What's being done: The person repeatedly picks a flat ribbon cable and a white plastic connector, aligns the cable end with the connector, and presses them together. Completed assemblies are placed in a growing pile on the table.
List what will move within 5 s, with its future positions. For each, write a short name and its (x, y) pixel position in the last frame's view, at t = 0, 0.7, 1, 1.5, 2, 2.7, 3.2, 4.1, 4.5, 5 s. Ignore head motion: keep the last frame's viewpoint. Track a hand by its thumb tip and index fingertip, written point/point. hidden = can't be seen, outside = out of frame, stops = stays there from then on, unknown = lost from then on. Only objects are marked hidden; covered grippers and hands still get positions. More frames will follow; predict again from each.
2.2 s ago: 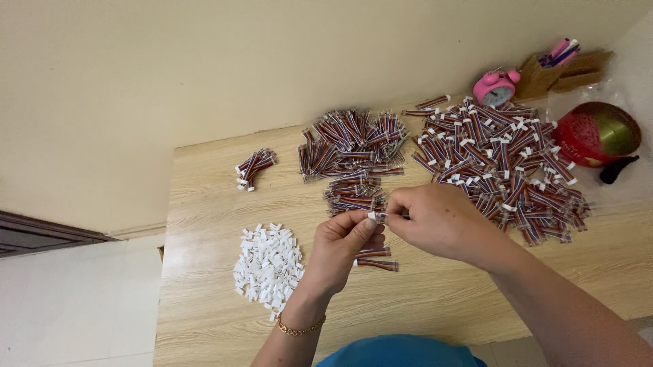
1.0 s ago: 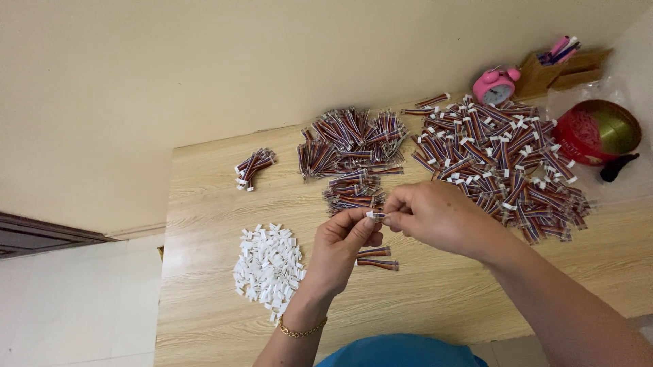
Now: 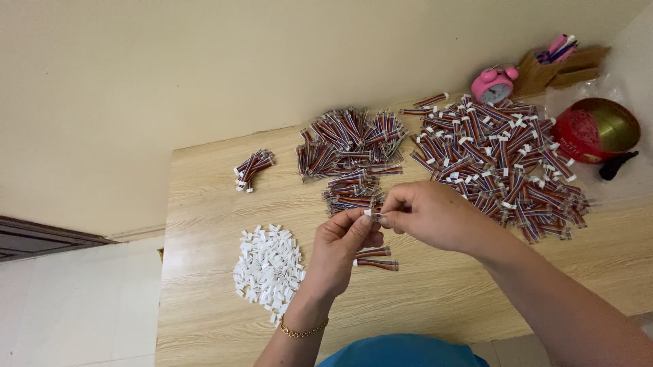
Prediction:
right hand: (390, 221)/(388, 226) (392, 222)/(394, 223) (393, 223)/(396, 229) (392, 224)/(393, 225) (392, 222)/(398, 231) (397, 223)/(395, 236) (385, 224)/(388, 227) (399, 224)/(405, 235) (396, 223)/(403, 232) (389, 222)/(392, 231)

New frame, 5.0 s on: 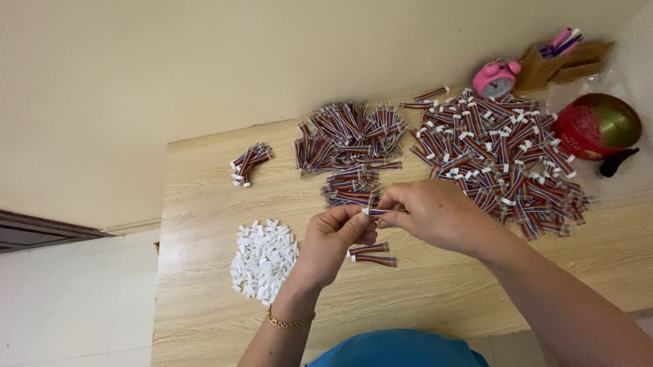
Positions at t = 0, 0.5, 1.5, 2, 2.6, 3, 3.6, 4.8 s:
multicolored ribbon cable: (384, 212) (383, 215) (370, 228) (360, 251) (367, 253) stops
white plastic connector: (365, 211) (368, 214) (361, 228) (338, 253) (344, 255) stops
multicolored ribbon cable: hidden hidden hidden hidden (350, 201) (347, 197) (363, 217) (376, 235)
left hand: (361, 215)/(368, 213) (366, 217)/(374, 215) (361, 233)/(365, 224) (343, 260)/(339, 254) (335, 253)/(332, 243) (340, 217)/(336, 193) (363, 233)/(370, 234) (362, 245)/(366, 248)
right hand: (388, 214)/(390, 223) (394, 223)/(398, 237) (374, 229)/(387, 236) (389, 212)/(391, 207) (364, 204)/(365, 199) (368, 196)/(365, 194) (371, 215)/(369, 216) (391, 233)/(399, 235)

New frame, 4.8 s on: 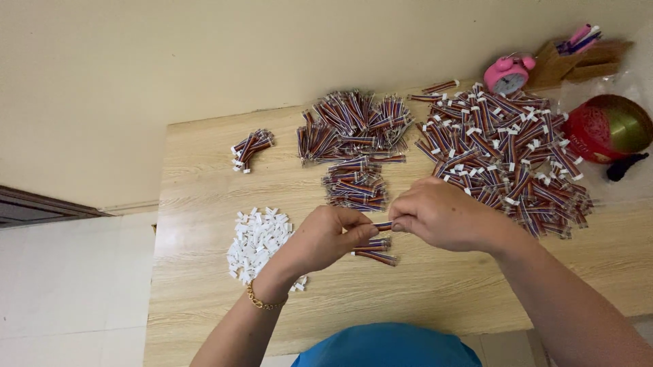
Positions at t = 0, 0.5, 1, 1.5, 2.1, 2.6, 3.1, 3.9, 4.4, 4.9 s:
multicolored ribbon cable: (383, 226) (373, 206) (370, 204) (365, 206) (375, 219) (373, 212) (374, 211) (374, 215) (375, 220) (377, 221)
left hand: (369, 236)/(372, 239) (352, 201)/(362, 204) (363, 205)/(365, 202) (360, 206)/(365, 204) (281, 214)/(276, 208) (282, 223)/(279, 222) (299, 216)/(296, 210) (347, 218)/(352, 209) (351, 218)/(357, 204) (353, 220)/(360, 205)
right hand: (398, 225)/(406, 228) (384, 210)/(382, 219) (372, 213)/(369, 217) (367, 214)/(366, 217) (379, 226)/(376, 228) (377, 218)/(374, 221) (379, 218)/(378, 224) (381, 224)/(385, 232) (387, 234)/(390, 238) (389, 233)/(393, 238)

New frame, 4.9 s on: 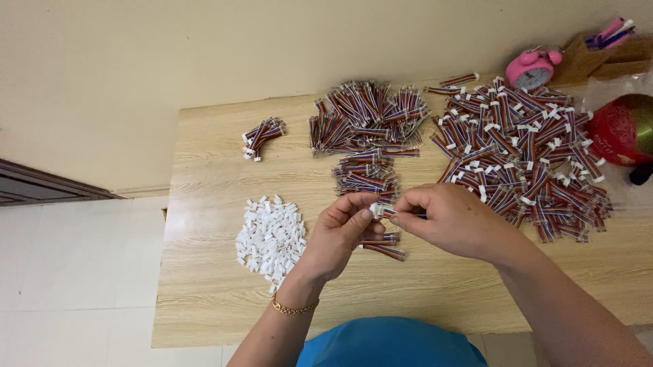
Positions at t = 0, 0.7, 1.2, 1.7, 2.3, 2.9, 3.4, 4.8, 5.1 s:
left hand: (366, 210)/(375, 196) (366, 210)/(374, 195) (366, 211)/(372, 196) (363, 210)/(369, 201) (380, 207)/(383, 206) (376, 216)/(385, 194) (375, 216)/(385, 196) (366, 208)/(375, 193) (366, 207)/(375, 194)
right hand: (403, 225)/(408, 230) (400, 222)/(403, 228) (398, 224)/(399, 230) (397, 210)/(397, 217) (388, 218)/(383, 223) (394, 213)/(388, 220) (393, 212)/(386, 219) (394, 221)/(394, 231) (392, 222)/(395, 232)

